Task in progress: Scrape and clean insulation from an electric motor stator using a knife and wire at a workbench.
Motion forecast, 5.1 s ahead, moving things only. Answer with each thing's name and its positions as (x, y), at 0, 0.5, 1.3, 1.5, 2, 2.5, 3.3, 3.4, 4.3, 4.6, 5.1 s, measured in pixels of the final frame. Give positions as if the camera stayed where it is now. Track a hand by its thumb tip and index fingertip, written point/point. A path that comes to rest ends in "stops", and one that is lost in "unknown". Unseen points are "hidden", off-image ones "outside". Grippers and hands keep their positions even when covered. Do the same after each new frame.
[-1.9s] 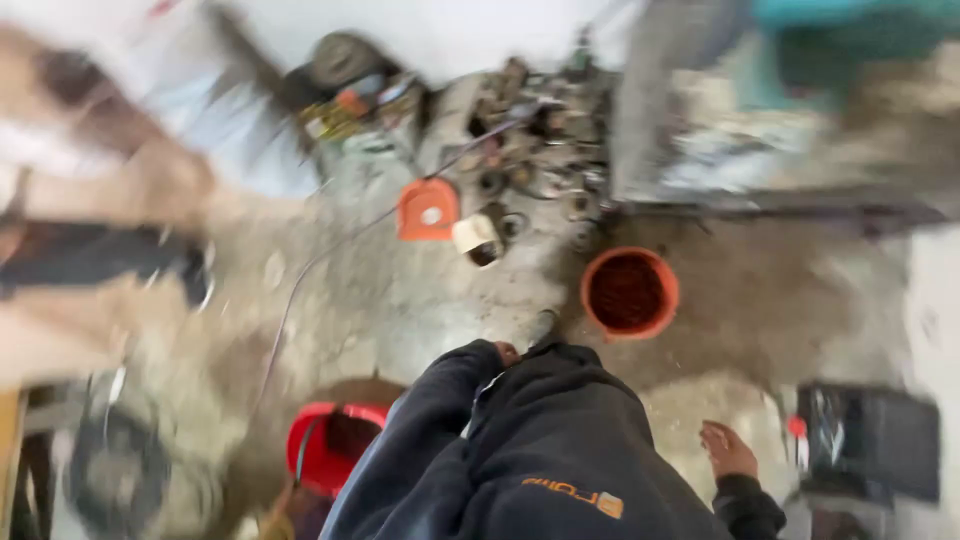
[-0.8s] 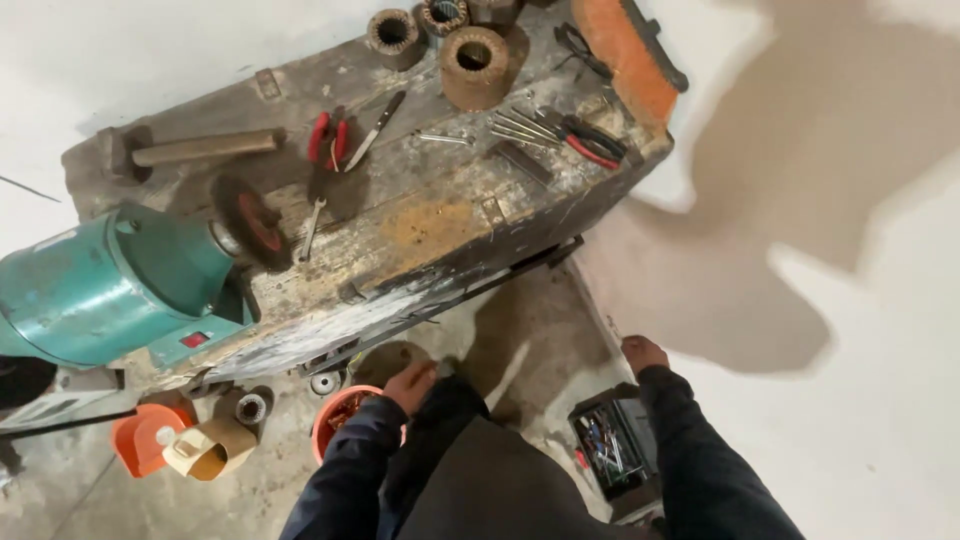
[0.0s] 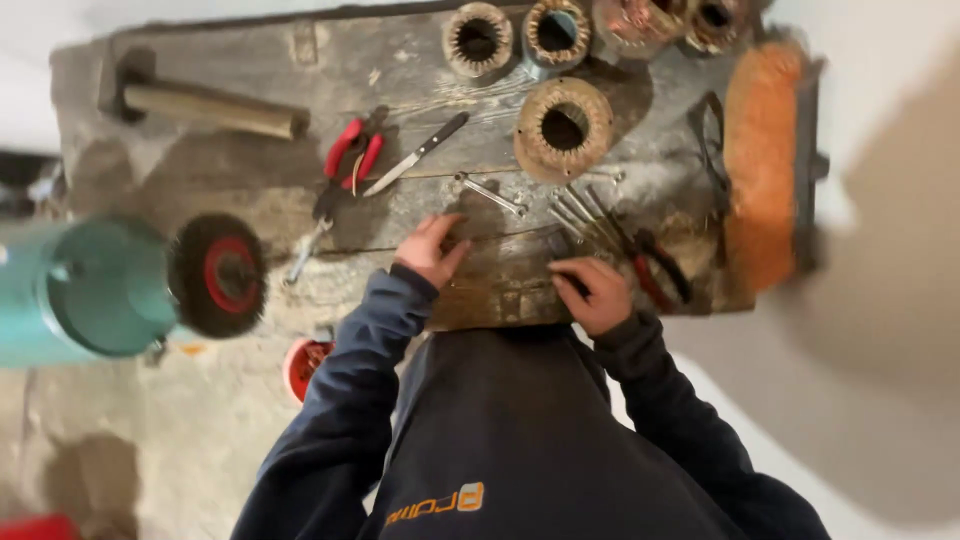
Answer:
rusty stator with orange copper windings: (564, 131) (564, 138) (473, 203) (384, 258) (400, 286) (398, 269) (400, 261) (401, 256) (388, 266) (377, 243) (372, 237)
black-handled knife: (417, 154) (417, 154) (417, 154) (417, 154) (417, 154) (417, 154) (417, 154) (417, 154) (417, 154) (417, 154) (449, 153)
left hand: (467, 249)/(462, 219) (449, 268)/(448, 247) (378, 231)/(381, 219) (287, 202)/(340, 169) (321, 247)/(354, 230) (322, 236)/(371, 220) (332, 212)/(387, 208) (348, 212)/(386, 201) (390, 299)/(408, 230) (388, 288)/(348, 199) (382, 277)/(331, 195)
right hand: (560, 281)/(559, 265) (528, 179)/(552, 128) (461, 218)/(477, 195) (387, 224)/(374, 213) (419, 224)/(408, 225) (421, 217)/(398, 217) (443, 216)/(423, 205) (465, 222)/(444, 209) (458, 226)/(460, 220) (381, 132)/(377, 106) (413, 146)/(416, 129)

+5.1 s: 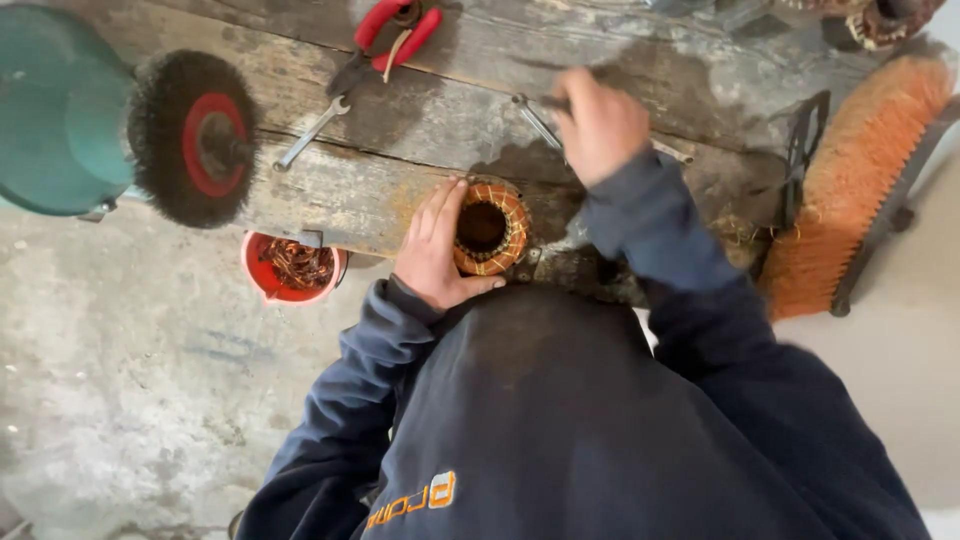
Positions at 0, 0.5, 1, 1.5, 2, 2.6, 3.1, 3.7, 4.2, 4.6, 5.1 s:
rusty stator with orange copper windings: (483, 226) (504, 234) (507, 225) (502, 225) (507, 224) (505, 226) (507, 228) (502, 232) (489, 228) stops
black-handled knife: (552, 102) (551, 250) (546, 244) (543, 243) (540, 236) (540, 239) (581, 255) (576, 237) (534, 220) (539, 202) (539, 202)
left hand: (499, 284)/(458, 184) (503, 286)/(508, 179) (504, 283)/(505, 173) (505, 283)/(506, 173) (502, 282)/(510, 172) (502, 284)/(508, 171) (517, 265)/(507, 170) (501, 241)/(519, 225) (506, 241)/(502, 235) (506, 243)/(497, 240) (510, 243)/(513, 219)
right hand: (549, 118)/(562, 100) (566, 276)/(572, 239) (551, 270)/(559, 238) (549, 275)/(555, 238) (548, 274)/(556, 236) (553, 273)/(558, 236) (584, 288)/(577, 259) (583, 250)/(592, 223) (557, 241)/(554, 216) (544, 236)/(544, 221) (535, 244)/(539, 232)

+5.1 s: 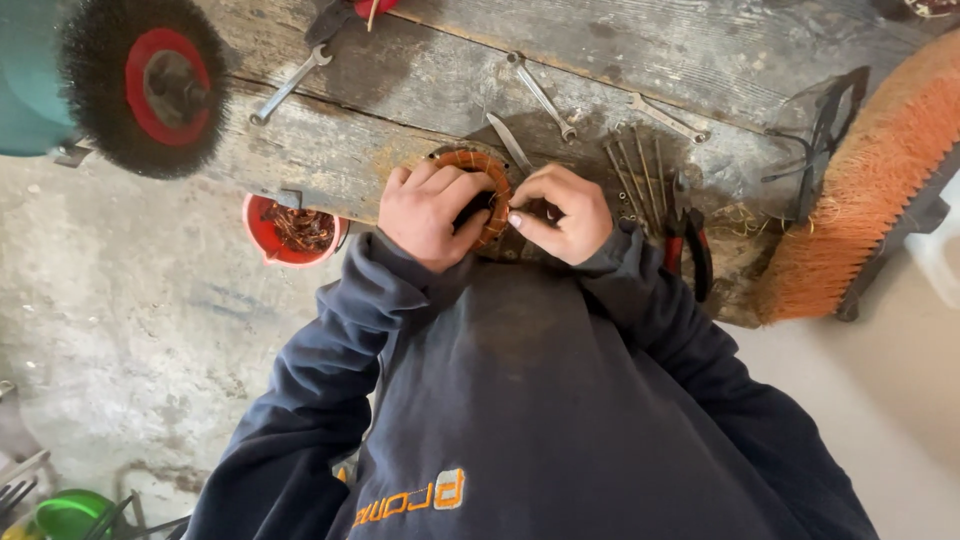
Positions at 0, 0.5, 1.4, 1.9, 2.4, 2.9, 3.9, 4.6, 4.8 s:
rusty stator with orange copper windings: (466, 193) (467, 193) (463, 192) (464, 191) (464, 185) (462, 175) (470, 175) (481, 178) (486, 180)
left hand: (483, 212)/(487, 184) (488, 208)/(485, 192) (485, 208)/(477, 190) (478, 214)/(479, 199) (502, 216)/(487, 197) (518, 199)/(487, 176) (526, 189)/(491, 181) (516, 184)/(504, 181) (517, 179)/(495, 169)
right hand: (515, 213)/(519, 198) (513, 210)/(521, 195) (513, 214)/(524, 197) (517, 195)/(521, 193) (524, 190)/(530, 187) (534, 193)/(535, 178) (553, 188)/(549, 165) (557, 194)/(556, 171) (552, 196)/(552, 170)

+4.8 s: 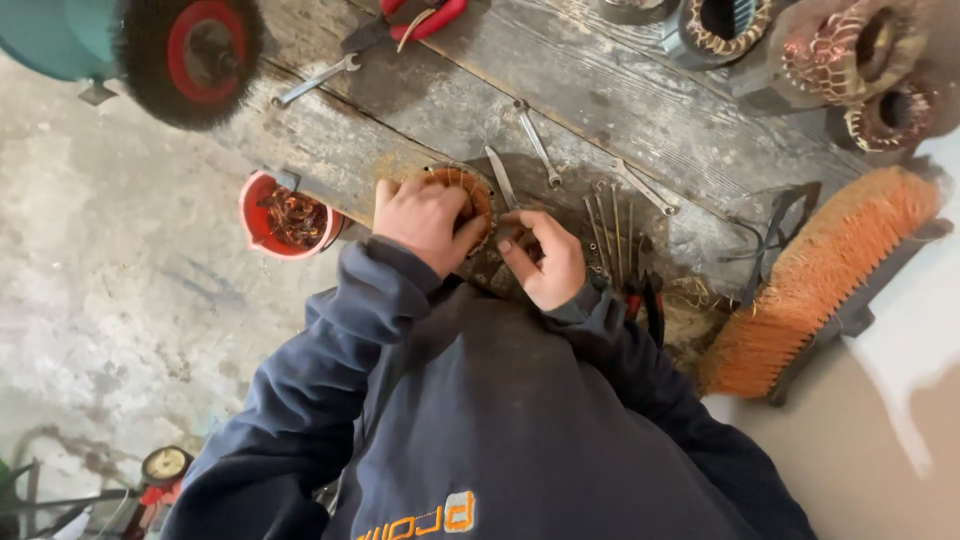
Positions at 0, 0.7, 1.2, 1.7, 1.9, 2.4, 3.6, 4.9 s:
rusty stator with orange copper windings: (451, 207) (438, 200) (430, 206) (417, 196) (417, 200) (429, 192) (448, 190) (455, 190)
thin yellowish binding string: hidden hidden hidden (451, 215) (468, 205) (482, 185) (503, 206) (474, 190)
left hand: (479, 213)/(462, 200) (465, 216)/(460, 202) (443, 211)/(427, 193) (439, 218)/(442, 213) (436, 219)/(437, 221) (452, 200)/(444, 194) (476, 198)/(467, 189) (476, 190)/(483, 200)
right hand: (507, 238)/(512, 216) (493, 245)/(500, 223) (458, 217)/(465, 196) (455, 226)/(452, 203) (468, 211)/(470, 201) (491, 173)/(504, 176) (519, 207)/(519, 188) (513, 208)/(514, 194)

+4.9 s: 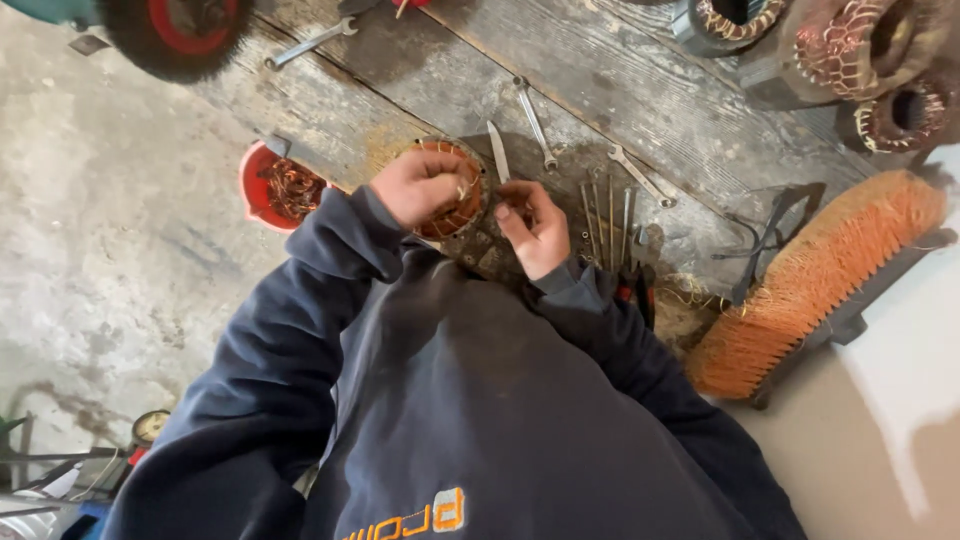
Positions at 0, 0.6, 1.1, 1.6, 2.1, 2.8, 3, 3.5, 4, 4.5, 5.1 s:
rusty stator with orange copper windings: (442, 189) (428, 186) (404, 174) (379, 185) (418, 194) (394, 184) (386, 177) (380, 156) (395, 166) (425, 170) (419, 156)
thin yellowish binding string: (462, 191) (485, 168) (488, 196) hidden hidden (454, 194) hidden hidden hidden (414, 189) (494, 126)
left hand: (464, 191)/(471, 201) (444, 182)/(437, 172) (446, 188)/(440, 174) (408, 208)/(399, 189) (457, 248)/(426, 157) (391, 245)/(426, 147) (400, 254)/(424, 148) (427, 177)/(424, 143) (429, 164)/(438, 146) (389, 186)/(382, 190) (425, 179)/(430, 152)
right hand: (502, 209)/(505, 194) (491, 160)/(502, 162) (501, 168)/(506, 165) (470, 206)/(477, 157) (474, 194)/(469, 168) (460, 202)/(460, 190) (522, 165)/(521, 158) (451, 162)/(461, 160) (467, 149)/(464, 146) (437, 199)/(440, 161) (498, 113)/(496, 115)

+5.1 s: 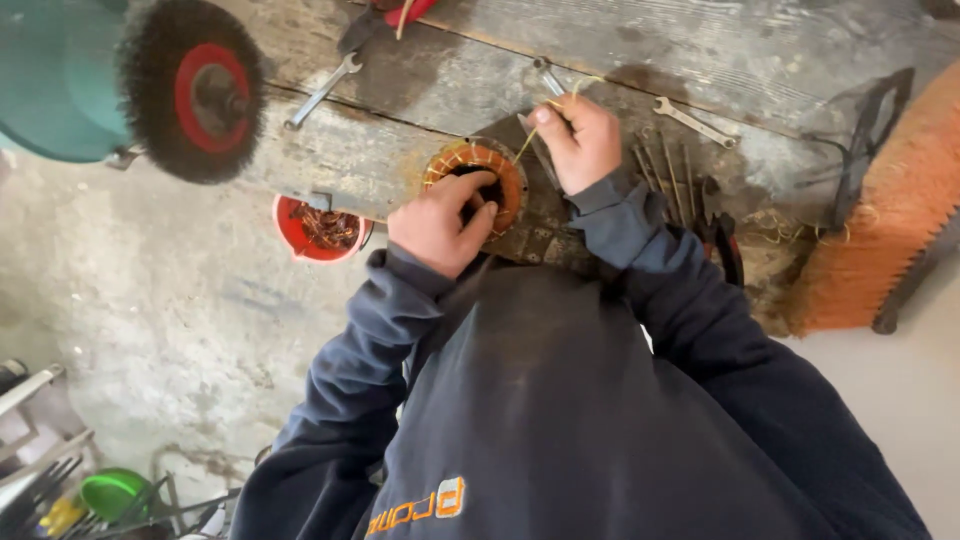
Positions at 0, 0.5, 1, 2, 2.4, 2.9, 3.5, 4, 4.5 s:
rusty stator with orange copper windings: (474, 186) (467, 194) (461, 186) (444, 188) (440, 230) (474, 196) (471, 188) (478, 190) (483, 183)
thin yellowish binding string: (537, 126) hidden hidden (454, 201) (448, 170) (528, 128) (545, 171) stops
left hand: (486, 201)/(484, 174) (495, 207)/(492, 190) (485, 182)/(465, 186) (435, 246)/(423, 267) (460, 191)/(462, 199) (493, 227)/(480, 185) (488, 216)/(484, 182) (489, 209)/(488, 178) (500, 183)/(495, 170)
right hand: (537, 112)/(536, 115) (543, 166)/(545, 135) (528, 190)/(525, 175) (443, 238)/(439, 203) (483, 162)/(495, 141) (526, 106)/(531, 125) (549, 188)/(557, 158) (562, 205)/(570, 175) (532, 229)/(534, 207)

